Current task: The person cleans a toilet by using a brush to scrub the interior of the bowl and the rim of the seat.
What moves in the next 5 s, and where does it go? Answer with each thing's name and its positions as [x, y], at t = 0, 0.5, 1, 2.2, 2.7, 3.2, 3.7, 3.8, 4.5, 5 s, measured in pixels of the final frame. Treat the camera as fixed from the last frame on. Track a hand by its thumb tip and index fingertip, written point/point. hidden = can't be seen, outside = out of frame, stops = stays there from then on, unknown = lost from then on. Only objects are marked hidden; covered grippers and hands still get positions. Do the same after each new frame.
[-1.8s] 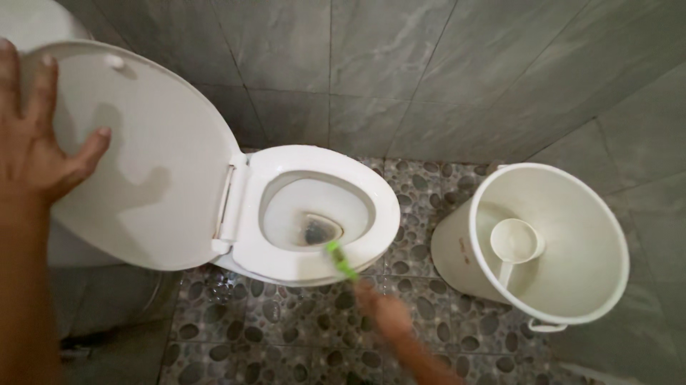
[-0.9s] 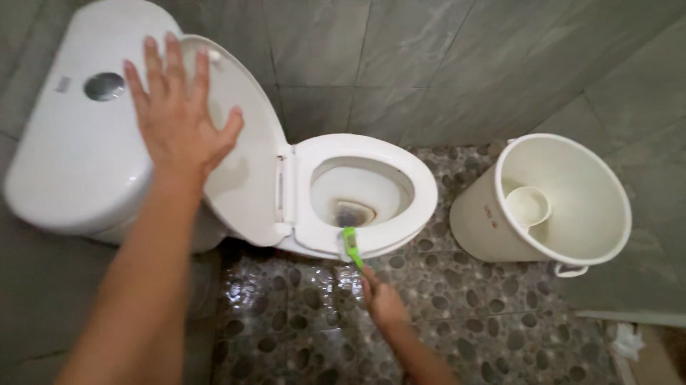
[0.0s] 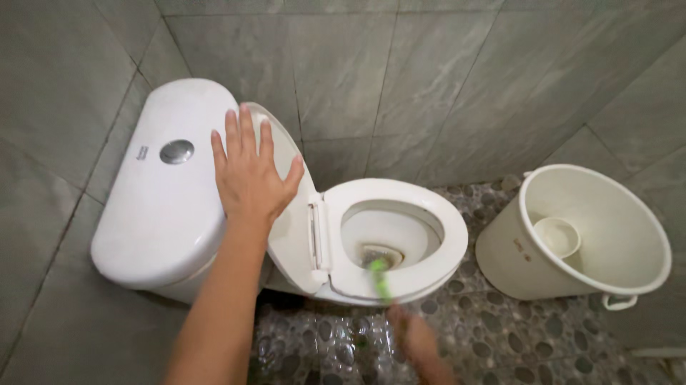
green toilet brush: [382, 284] [369, 291] [366, 287] [446, 232] [454, 211] [459, 214] [460, 230] [460, 240] [454, 265] [496, 221]
left hand: [297, 159]/[264, 121] [298, 161]/[264, 122] [299, 165]/[262, 124] [296, 166]/[251, 120] [264, 186]/[232, 139] [263, 194]/[235, 144] [305, 159]/[261, 120] [307, 159]/[260, 114] [301, 215]/[274, 144] [316, 216]/[289, 155]
right hand: [394, 315]/[396, 317] [387, 322]/[386, 311] [380, 303]/[383, 301] [455, 255]/[457, 259] [467, 234]/[464, 226] [471, 234]/[469, 223] [472, 251]/[469, 241] [474, 262]/[471, 252] [462, 290]/[472, 291] [505, 247]/[520, 244]

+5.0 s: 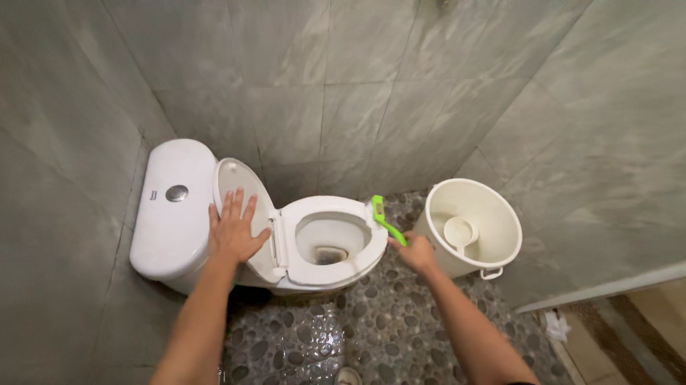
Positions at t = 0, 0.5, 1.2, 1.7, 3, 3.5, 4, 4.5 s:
green toilet brush: [387, 226] [385, 210] [366, 202] [367, 171] [400, 157] [380, 139] [363, 141] [374, 135]
left hand: [270, 230]/[253, 194] [264, 236]/[239, 203] [252, 233]/[226, 203] [256, 209]/[227, 182] [371, 266]/[333, 261] [386, 259]/[351, 269] [407, 237]/[378, 253] [403, 238]/[373, 252]
right hand: [390, 241]/[403, 239] [392, 224]/[403, 220] [374, 214]/[385, 208] [377, 182]/[383, 176] [416, 160]/[411, 152] [396, 137]/[389, 131] [377, 138]/[369, 134] [389, 134]/[381, 128]

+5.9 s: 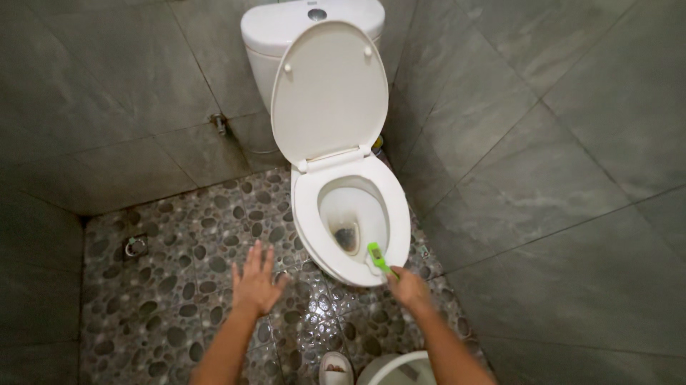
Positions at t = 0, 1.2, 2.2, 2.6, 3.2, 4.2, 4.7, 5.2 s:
green toilet brush: [382, 264] [368, 257] [373, 259] [373, 263] [368, 259] [372, 274] [364, 279] [369, 268]
left hand: [289, 272]/[271, 244] [309, 268]/[295, 242] [312, 261]/[299, 236] [311, 263]/[297, 239] [308, 262]/[295, 237] [274, 257]/[272, 229] [297, 249]/[296, 222] [323, 232]/[322, 208]
right hand: [389, 275]/[394, 268] [375, 270]/[378, 267] [383, 272]/[386, 282] [381, 289]/[385, 285] [376, 278]/[378, 284] [370, 301]/[373, 301] [365, 312]/[370, 311] [384, 297]/[386, 294]

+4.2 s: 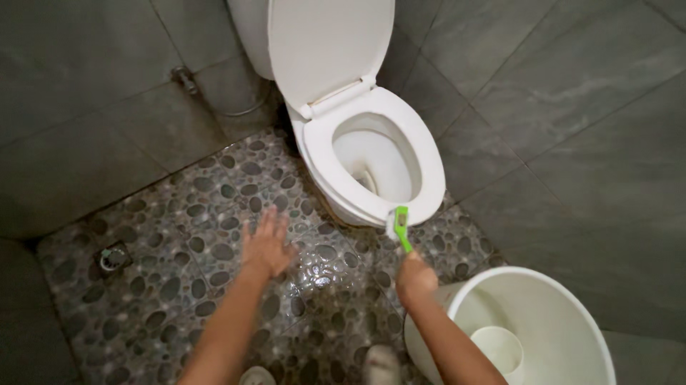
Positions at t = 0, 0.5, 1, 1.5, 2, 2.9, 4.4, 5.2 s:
green toilet brush: [403, 235] [395, 243] [400, 229] [386, 219] [394, 227] [422, 225] [436, 197] [434, 185]
left hand: [299, 243]/[284, 211] [317, 227]/[307, 197] [337, 203]/[329, 175] [342, 204]/[334, 176] [333, 201]/[325, 175] [360, 226]/[352, 199] [385, 215]/[373, 190] [389, 216]/[375, 188]
right hand: [409, 263]/[411, 263] [407, 277]/[412, 274] [424, 256]/[424, 252] [403, 240]/[403, 246] [408, 259]/[413, 255] [438, 244]/[438, 248] [452, 212]/[452, 214] [456, 199]/[459, 199]

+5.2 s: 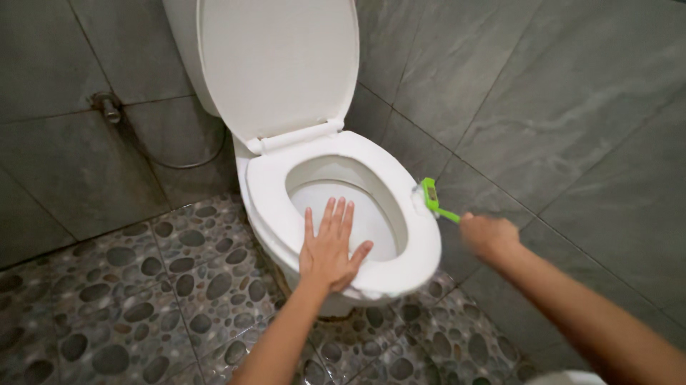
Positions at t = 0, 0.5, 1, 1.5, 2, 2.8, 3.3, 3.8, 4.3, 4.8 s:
green toilet brush: [437, 210] [426, 188] [417, 167] [418, 173] [454, 173] [421, 191] [405, 170] [388, 160] [364, 155] [364, 154]
left hand: [370, 242]/[348, 201] [371, 242]/[351, 201] [372, 238]/[351, 198] [373, 237]/[353, 197] [379, 249]/[349, 203] [373, 246]/[345, 202] [375, 246]/[342, 198] [380, 252]/[342, 200] [379, 253]/[341, 203] [386, 249]/[348, 202]
right hand: [470, 227]/[475, 229] [456, 205]/[459, 206] [443, 192]/[444, 191] [446, 194]/[450, 198] [499, 180]/[512, 202] [453, 208]/[457, 212] [435, 183]/[437, 185] [409, 179]/[414, 175] [388, 177]/[391, 171] [388, 182]/[389, 173]

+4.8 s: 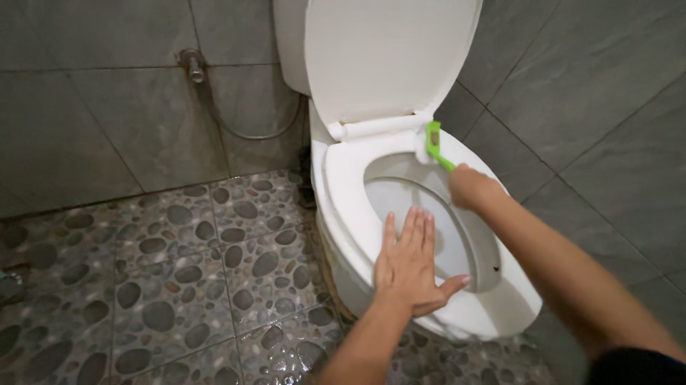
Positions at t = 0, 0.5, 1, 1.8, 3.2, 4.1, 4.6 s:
green toilet brush: [437, 155] [435, 151] [437, 145] [433, 128] [448, 130] [441, 132] [410, 158]
left hand: [469, 276]/[427, 212] [464, 270]/[423, 209] [463, 265]/[424, 210] [448, 254]/[423, 207] [452, 265]/[426, 213] [443, 265]/[419, 214] [438, 268]/[416, 221]
right hand: [461, 191]/[462, 181] [458, 185]/[462, 174] [462, 183]/[461, 179] [440, 166]/[449, 154] [474, 157]/[476, 155] [459, 160]/[463, 155] [427, 185]/[443, 179]

